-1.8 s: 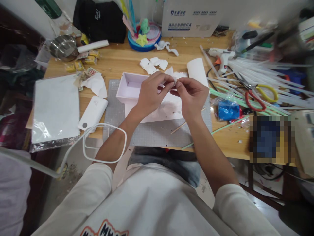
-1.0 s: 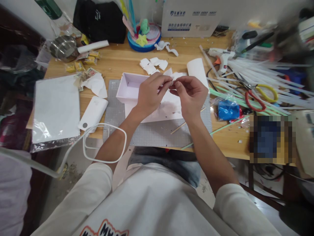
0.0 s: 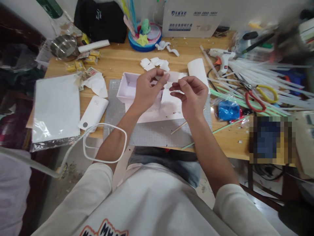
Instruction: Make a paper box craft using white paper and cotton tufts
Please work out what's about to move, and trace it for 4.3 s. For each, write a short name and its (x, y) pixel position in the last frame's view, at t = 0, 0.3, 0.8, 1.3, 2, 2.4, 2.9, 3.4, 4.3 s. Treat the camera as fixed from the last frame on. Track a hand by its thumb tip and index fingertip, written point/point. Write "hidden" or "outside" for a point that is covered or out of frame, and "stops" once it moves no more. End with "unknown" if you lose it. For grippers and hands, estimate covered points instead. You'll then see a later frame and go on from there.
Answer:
small white tissue piece: (170, 77) (160, 66) (158, 64) (160, 66) (172, 80) (173, 81) (176, 80) (172, 82) (175, 81)
thin white tissue layer: (176, 78) (161, 114) hidden hidden hidden hidden hidden hidden hidden
left hand: (169, 74)/(167, 77) (158, 66)/(157, 71) (154, 62)/(153, 66) (159, 65)/(156, 70) (174, 77)/(167, 86) (172, 73)/(164, 86) (176, 79)/(169, 85) (174, 80)/(168, 75) (176, 81)/(176, 84)
right hand: (181, 78)/(179, 84) (161, 113)/(160, 113) (161, 109)/(158, 109) (164, 83)/(163, 88) (176, 78)/(175, 85) (180, 79)/(175, 85) (183, 78)/(176, 88) (175, 82)/(175, 86) (175, 82)/(174, 84)

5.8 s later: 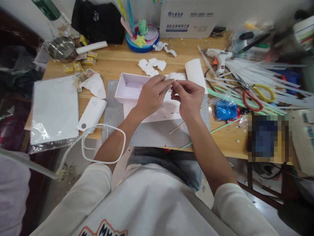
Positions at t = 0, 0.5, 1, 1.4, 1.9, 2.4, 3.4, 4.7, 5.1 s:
small white tissue piece: (174, 81) (174, 82) (172, 84) (171, 84) (170, 84) (171, 84) (174, 81) (145, 73) (149, 74)
thin white tissue layer: hidden hidden hidden hidden hidden hidden hidden (154, 84) (152, 90)
left hand: (171, 87)/(174, 82) (173, 86)/(174, 84) (171, 85)/(172, 87) (172, 84)/(171, 88) (171, 81)/(170, 85) (172, 84)/(171, 85) (174, 82)/(171, 85) (146, 72)/(146, 77) (149, 71)/(151, 69)
right hand: (173, 82)/(172, 84) (173, 82)/(172, 85) (171, 85)/(170, 88) (170, 85)/(170, 88) (171, 84)/(172, 88) (170, 86)/(170, 88) (173, 81)/(170, 85) (156, 87)/(156, 87) (154, 88)/(155, 89)

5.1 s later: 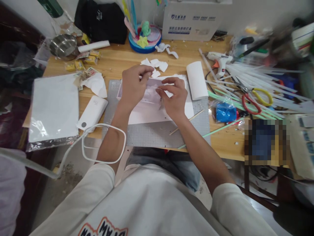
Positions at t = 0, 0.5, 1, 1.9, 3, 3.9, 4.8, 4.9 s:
small white tissue piece: (151, 74) (161, 77) (173, 85) (172, 85) (169, 84) (167, 81) (170, 88) (170, 87)
left hand: (151, 71)/(154, 70) (167, 80)/(162, 77) (172, 85)/(171, 86) (171, 87)/(171, 84) (168, 77)/(164, 75) (174, 81)/(165, 74) (173, 85)/(167, 70) (172, 85)/(166, 76)
right hand: (156, 88)/(156, 90) (168, 86)/(170, 76) (174, 86)/(174, 84) (172, 86)/(172, 88) stops

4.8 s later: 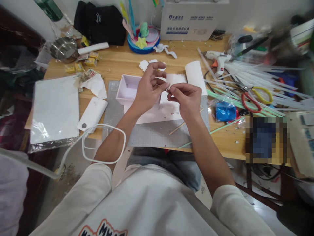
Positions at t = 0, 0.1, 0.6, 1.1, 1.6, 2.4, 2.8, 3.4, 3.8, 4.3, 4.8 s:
small white tissue piece: (168, 88) (169, 87) (171, 81) (171, 84) (172, 82) (159, 69) (160, 65) (173, 82) stops
thin white tissue layer: hidden hidden hidden hidden hidden (174, 82) (154, 94) hidden hidden hidden hidden
left hand: (171, 85)/(165, 70) (170, 85)/(165, 76) (171, 84)/(166, 83) (169, 86)/(169, 86) (173, 87)/(172, 86) (158, 69)/(153, 78) (157, 66)/(154, 71) (170, 84)/(171, 84) (173, 85)/(174, 83) (173, 87)/(177, 84) (173, 88)/(177, 85)
right hand: (169, 88)/(170, 88) (169, 87)/(170, 89) (169, 87)/(170, 88) (169, 87)/(170, 89) (172, 84)/(173, 88) (177, 84)/(178, 89) (155, 95)/(155, 93) (172, 85)/(172, 87) (172, 85)/(172, 84) stops

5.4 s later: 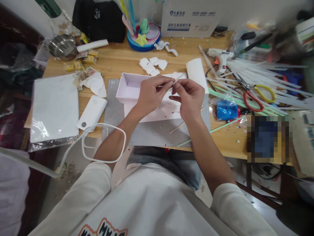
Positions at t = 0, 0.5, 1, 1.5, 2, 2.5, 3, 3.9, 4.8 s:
small white tissue piece: (175, 81) (174, 82) (174, 81) (173, 84) (172, 81) (173, 83) (176, 82) (170, 80) (161, 68)
left hand: (174, 83)/(176, 83) (174, 83)/(175, 85) (172, 85)/(172, 88) (172, 84)/(171, 87) (172, 83)/(170, 86) (172, 83)/(170, 87) (179, 84)/(174, 86) (170, 74)/(165, 84) (159, 63)/(158, 72)

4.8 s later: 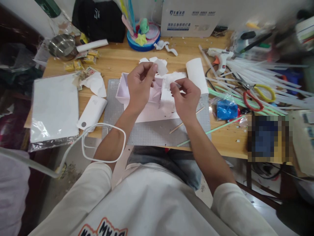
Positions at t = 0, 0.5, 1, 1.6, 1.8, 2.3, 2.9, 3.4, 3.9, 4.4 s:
small white tissue piece: (160, 68) (173, 82) (174, 83) (175, 83) (175, 83) (175, 83) (174, 80) stops
left hand: (159, 63)/(157, 71) (170, 82)/(170, 82) (171, 85)/(171, 83) (173, 87)/(173, 86) (174, 85)/(172, 85) (172, 85)/(174, 80) (171, 81)/(172, 81) (173, 86)/(177, 81) (172, 86)/(178, 81) (171, 88)/(176, 81)
right hand: (171, 82)/(169, 88) (160, 91)/(159, 91) (177, 89)/(182, 77) (178, 84)/(175, 83) (179, 85)/(175, 83) (175, 86)/(177, 88) (178, 83)/(177, 88) (176, 83)/(174, 83) stops

